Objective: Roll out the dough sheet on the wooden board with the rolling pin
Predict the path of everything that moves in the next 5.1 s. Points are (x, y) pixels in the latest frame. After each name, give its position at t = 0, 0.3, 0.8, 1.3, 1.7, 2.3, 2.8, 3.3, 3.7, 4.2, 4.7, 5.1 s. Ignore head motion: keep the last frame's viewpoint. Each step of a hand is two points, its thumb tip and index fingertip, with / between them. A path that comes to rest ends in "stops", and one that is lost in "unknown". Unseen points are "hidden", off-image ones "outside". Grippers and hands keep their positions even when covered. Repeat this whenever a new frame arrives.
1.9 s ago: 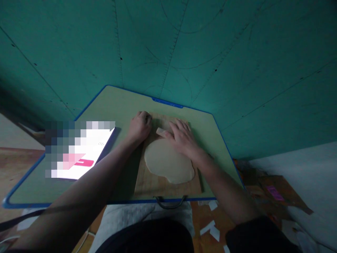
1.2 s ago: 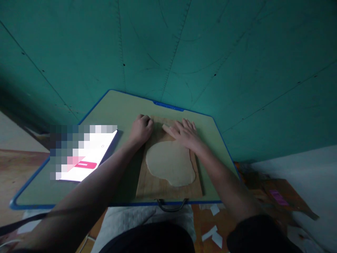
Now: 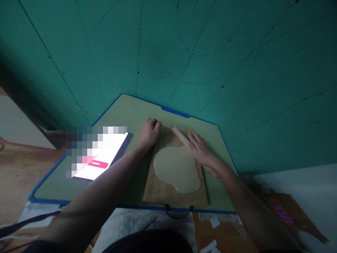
wooden rolling pin: (194, 150) (194, 149) (193, 149) (196, 147) (195, 149) (188, 156) (187, 150) (189, 146) (187, 148) (186, 148) (195, 157) (193, 170)
right hand: (186, 145)/(184, 134) (186, 144)/(184, 133) (187, 140)/(187, 132) (189, 138)/(189, 132) (189, 144)/(187, 135) (182, 155)/(179, 143) (182, 145)/(181, 134) (182, 140)/(180, 133) (181, 142)/(179, 132) (181, 142)/(179, 130) (189, 162)/(182, 151) (182, 165)/(184, 148)

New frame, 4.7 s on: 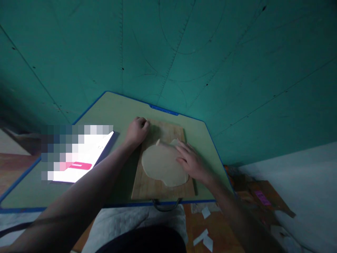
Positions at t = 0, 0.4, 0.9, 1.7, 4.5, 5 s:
wooden rolling pin: (183, 153) (181, 165) (182, 170) (180, 164) (181, 178) (182, 178)
right hand: (177, 157)/(171, 148) (170, 161)/(172, 145) (172, 172)/(174, 153) (171, 165)/(173, 150) (173, 188)/(174, 171) (173, 189)/(174, 171)

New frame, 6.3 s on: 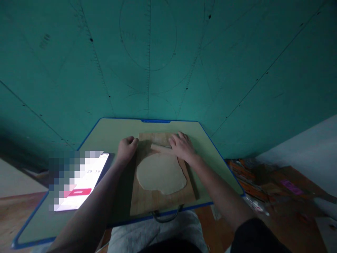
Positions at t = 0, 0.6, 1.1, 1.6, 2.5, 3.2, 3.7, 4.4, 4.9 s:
wooden rolling pin: (174, 153) (179, 147) (175, 148) (176, 146) (186, 142) (178, 142) (159, 171) (154, 159) (161, 170)
flat dough sheet: (161, 173) (162, 172) (162, 172) (163, 172) (165, 170) (166, 170) (164, 168) (168, 171) (168, 171)
right hand: (170, 141)/(169, 139) (172, 148)/(171, 145) (171, 150)/(168, 150) (169, 150)/(170, 150) (173, 143)/(177, 144) (165, 140)/(166, 143) (146, 183)/(145, 176) (144, 140)/(141, 137) (161, 153)/(155, 149)

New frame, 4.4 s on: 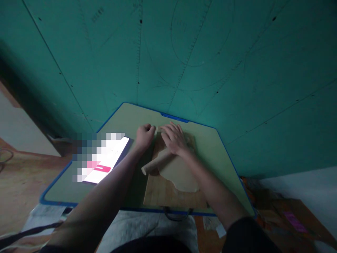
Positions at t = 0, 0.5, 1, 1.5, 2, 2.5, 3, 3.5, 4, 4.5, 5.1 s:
wooden rolling pin: (167, 155) (173, 167) (163, 149) (177, 175) (164, 163) (168, 168) (165, 168) (157, 165) (161, 164) (152, 161) (166, 161)
left hand: (153, 127)/(150, 133) (152, 127)/(150, 132) (150, 125)/(148, 131) (152, 126)/(149, 132) (151, 125)/(150, 131) (168, 134)/(167, 132) (180, 151)/(182, 141) (166, 146)/(168, 139) (181, 144)/(172, 138) (158, 137)/(160, 130) (153, 155)/(151, 150)
right hand: (162, 133)/(159, 129) (176, 150)/(171, 145) (160, 127)/(157, 124) (178, 169)/(170, 158) (140, 186)/(135, 171) (141, 212)/(139, 184) (145, 207)/(143, 206) (125, 218)/(127, 197) (145, 208)/(140, 197) (125, 207)/(123, 203) (181, 165)/(176, 156)

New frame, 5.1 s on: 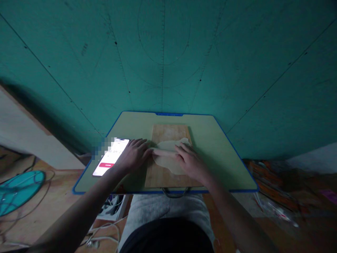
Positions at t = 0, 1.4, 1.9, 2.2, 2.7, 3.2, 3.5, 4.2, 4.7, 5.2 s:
wooden rolling pin: (164, 153) (157, 152) (160, 165) (160, 155) (169, 145) (167, 151) (167, 167) (171, 148) (173, 142) (170, 147)
left hand: (151, 149)/(151, 146) (148, 155)/(143, 146) (147, 181)/(143, 165) (146, 156)/(148, 153) (163, 134)/(161, 137) (162, 143)/(159, 132) (163, 161)/(160, 149) (169, 139)/(163, 131) (167, 123)/(162, 125) (164, 134)/(158, 130)
right hand: (177, 154)/(173, 147) (164, 143)/(163, 138) (173, 170)/(169, 154) (171, 149)/(169, 142) (175, 135)/(174, 131) (175, 144)/(174, 133) (175, 161)/(173, 148) (177, 138)/(177, 133) (182, 127)/(181, 130) (174, 140)/(175, 134)

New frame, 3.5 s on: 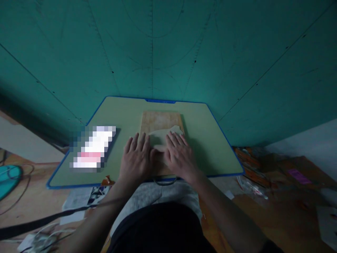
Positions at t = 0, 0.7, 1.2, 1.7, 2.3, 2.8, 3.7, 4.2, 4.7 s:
wooden rolling pin: (158, 156) (162, 137) (165, 131) (161, 135) (154, 153) (154, 155) (157, 149) stops
left hand: (153, 150)/(150, 137) (160, 127)/(153, 119) (158, 110)/(152, 113) (154, 122)/(148, 117) (144, 157)/(141, 142) (146, 160)/(141, 142) (149, 154)/(148, 140) (151, 158)/(146, 140) (150, 157)/(146, 140)
right hand: (166, 149)/(164, 136) (169, 126)/(169, 121) (174, 115)/(173, 118) (166, 129)/(166, 122) (156, 172)/(157, 151) (153, 178)/(155, 155) (164, 158)/(159, 144) (161, 159)/(160, 145) (164, 161)/(160, 145)

